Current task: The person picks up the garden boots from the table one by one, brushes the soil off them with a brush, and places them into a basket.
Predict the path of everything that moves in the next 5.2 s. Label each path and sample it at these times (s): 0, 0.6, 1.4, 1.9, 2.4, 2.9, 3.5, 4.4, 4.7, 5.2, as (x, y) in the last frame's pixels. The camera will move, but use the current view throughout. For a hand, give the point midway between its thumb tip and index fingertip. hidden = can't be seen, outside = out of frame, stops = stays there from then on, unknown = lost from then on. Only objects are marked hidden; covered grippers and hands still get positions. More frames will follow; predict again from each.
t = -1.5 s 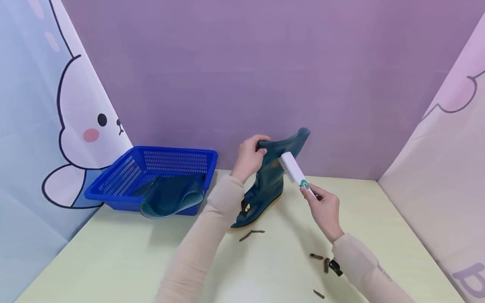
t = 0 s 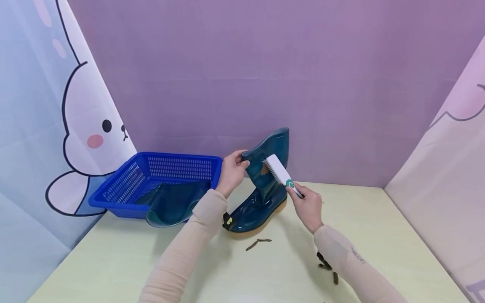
right hand: (288, 186) (291, 191) (286, 180) (288, 188) (290, 191) (293, 182) (287, 179) (292, 188) (293, 190) (299, 183)

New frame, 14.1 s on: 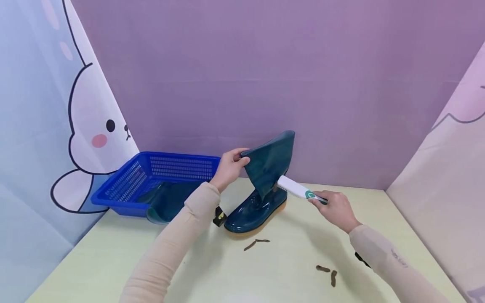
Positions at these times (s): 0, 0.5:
brown soil clump: (275, 188) (288, 222)

